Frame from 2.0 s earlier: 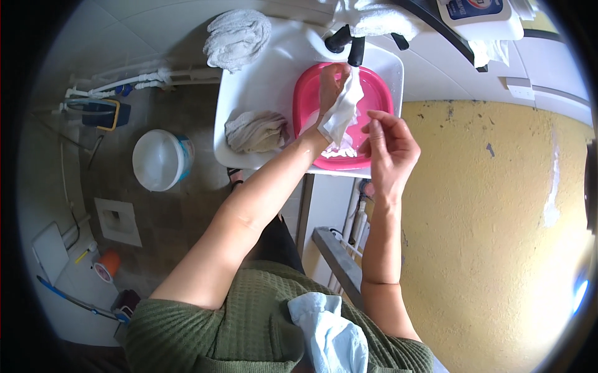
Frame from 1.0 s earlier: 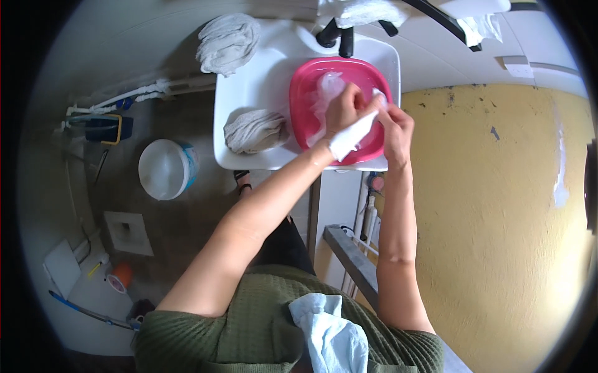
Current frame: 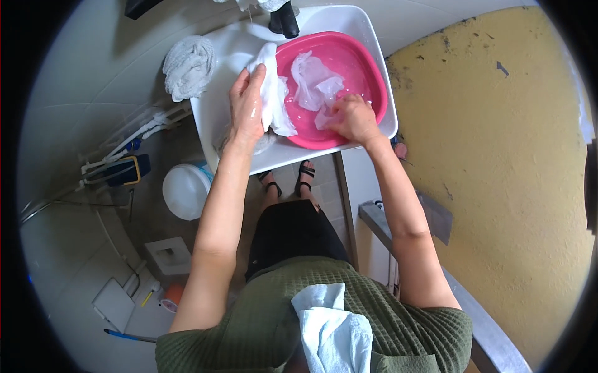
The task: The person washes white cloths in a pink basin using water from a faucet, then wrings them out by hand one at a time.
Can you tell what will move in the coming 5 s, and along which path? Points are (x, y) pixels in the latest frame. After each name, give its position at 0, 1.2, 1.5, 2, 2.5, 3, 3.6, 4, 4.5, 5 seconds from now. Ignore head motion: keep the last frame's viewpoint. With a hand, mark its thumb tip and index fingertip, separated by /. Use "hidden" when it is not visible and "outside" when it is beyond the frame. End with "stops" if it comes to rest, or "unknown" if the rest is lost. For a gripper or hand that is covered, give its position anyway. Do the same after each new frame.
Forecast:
bunch of thin white cloths: (272, 91) (309, 98) (307, 101) (312, 103) (304, 111) stops
left hand: (261, 65)/(268, 63) (311, 90)/(309, 92) (306, 93)/(304, 94) (317, 89)/(315, 81) (308, 98)/(307, 101) (301, 103)/(300, 106) stops
right hand: (332, 116)/(336, 109) (351, 75)/(347, 79) (369, 70)/(347, 79) (348, 70)/(330, 79) (387, 55)/(383, 60) (437, 26)/(399, 23) (376, 5)/(363, 11) (381, 49)/(375, 50) (451, 48)/(422, 45) (423, 66)/(423, 69)

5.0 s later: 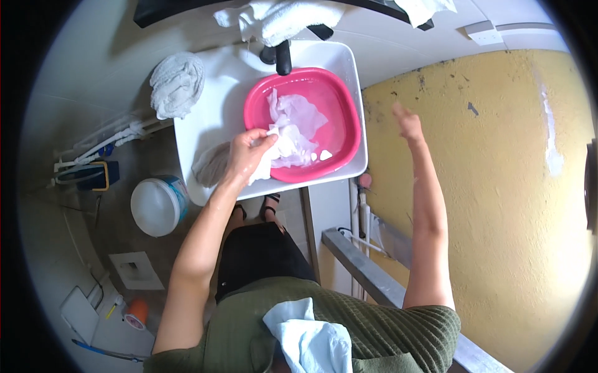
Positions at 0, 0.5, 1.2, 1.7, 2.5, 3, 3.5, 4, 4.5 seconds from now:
bunch of thin white cloths: (278, 147) (276, 148) (275, 147) (286, 139) (321, 112) (286, 119) (280, 125) (270, 123) (271, 133)
left hand: (276, 137)/(276, 138) (274, 135)/(276, 134) (276, 136)/(276, 138) (291, 128)/(288, 127) (317, 89)/(319, 78) (271, 119)/(270, 101) (266, 114)/(267, 95) (261, 118)/(261, 94) (260, 115)/(266, 102)
right hand: (395, 105)/(394, 107) (424, 102)/(371, 87) (303, 143)/(304, 133) (320, 134)/(321, 127) (363, 99)/(358, 99) (288, 131)/(291, 128) (290, 104)/(286, 102) (273, 120)/(270, 100) (270, 128)/(266, 108)

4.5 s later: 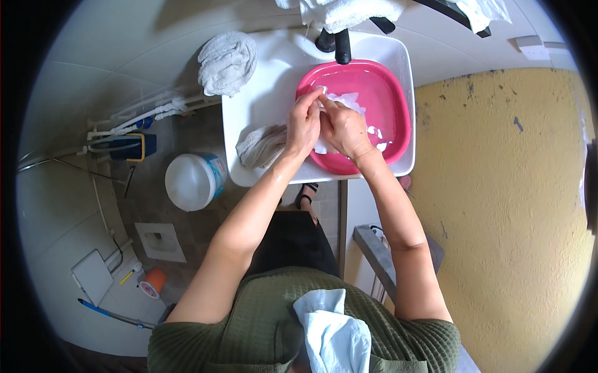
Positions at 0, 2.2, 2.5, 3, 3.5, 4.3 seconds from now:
bunch of thin white cloths: (324, 121) (303, 114) (303, 112) (299, 116) (294, 116) (291, 115)
left hand: (315, 102)/(322, 90) (292, 100)/(291, 70) (293, 109)/(289, 75) (291, 115)/(282, 76) (276, 108)/(271, 78) (262, 112)/(259, 82)
right hand: (324, 116)/(321, 95) (368, 100)/(371, 102) (337, 103)/(342, 94) (331, 93)/(334, 96) (332, 97)/(333, 100) (378, 89)/(379, 93)

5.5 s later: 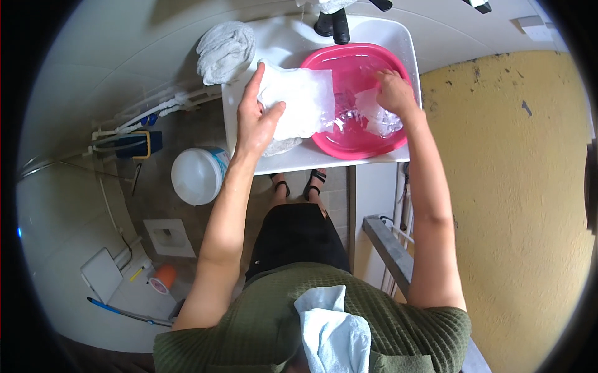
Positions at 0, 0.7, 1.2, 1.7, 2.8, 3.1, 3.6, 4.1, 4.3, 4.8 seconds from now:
bunch of thin white cloths: (295, 101) (325, 93) (343, 103) (337, 105) (334, 92) (364, 97) (349, 96) (353, 87) (336, 78) (352, 90)
left hand: (283, 104)/(263, 66) (338, 100)/(326, 55) (348, 115)/(343, 60) (343, 118)/(341, 74) (334, 102)/(318, 64) (373, 112)/(385, 63) (328, 98)/(331, 66) (334, 72)/(345, 80) (327, 64)/(345, 74) (352, 65)/(357, 71)
right hand: (381, 86)/(375, 75) (403, 72)/(396, 70) (367, 74)/(345, 73) (370, 67)/(338, 69) (343, 149)/(339, 143) (374, 96)/(359, 92) (372, 101)/(383, 79) (356, 78)/(359, 72) (329, 89)/(345, 81) (356, 76)/(352, 87)

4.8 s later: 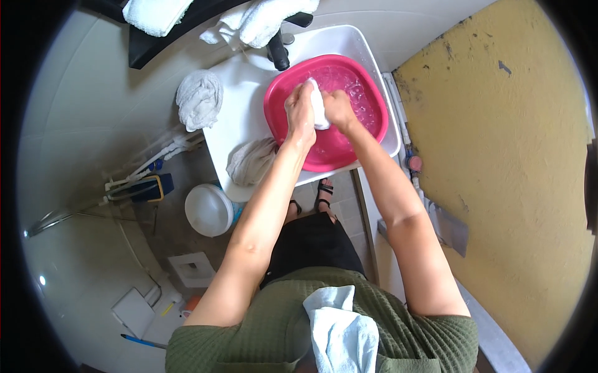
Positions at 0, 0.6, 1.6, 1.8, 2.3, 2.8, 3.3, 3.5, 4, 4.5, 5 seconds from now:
bunch of thin white cloths: (318, 104) (306, 97) (317, 108) (322, 108) (323, 88) (335, 99) (337, 104) (334, 107) (350, 107) (351, 112) (352, 99)
left hand: (307, 82)/(315, 85) (284, 81)/(298, 83) (305, 110)/(297, 97) (310, 118)/(297, 102) (300, 79)/(324, 82) (351, 103)/(350, 104) (350, 116)/(344, 113) (348, 122)/(342, 114) (363, 116)/(353, 123) (363, 129)/(355, 124) (359, 103)/(359, 109)
right hand: (319, 90)/(321, 100) (301, 94)/(305, 92) (336, 119)/(335, 107) (330, 100)/(334, 97) (330, 80)/(336, 70) (337, 82)/(315, 70) (312, 71)/(301, 81) (316, 71)/(315, 85) (362, 72)/(325, 65) (330, 75)/(329, 79) (347, 50)/(341, 68)

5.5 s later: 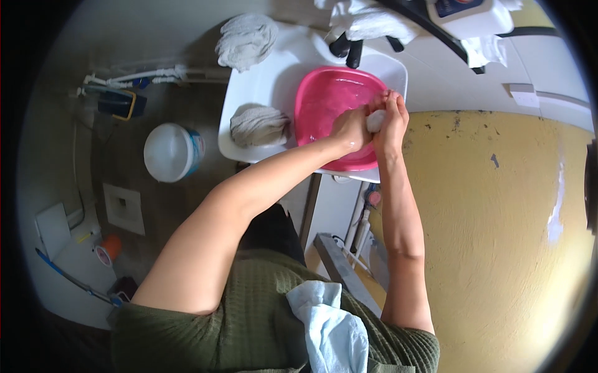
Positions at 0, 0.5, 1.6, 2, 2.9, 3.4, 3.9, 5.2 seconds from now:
bunch of thin white cloths: (376, 121) (348, 103) (362, 92) (357, 91) (247, 33) outside outside outside
left hand: (375, 128)/(371, 119) (354, 130)/(353, 113) (351, 108)/(350, 85) (353, 100)/(337, 76) (237, 42)/(232, 27) outside outside outside
right hand: (399, 92)/(385, 94) (363, 121)/(366, 104) (366, 116)/(364, 94) (364, 109)/(363, 91) outside outside (377, 11)/(364, 1) (315, 151)/(310, 145)

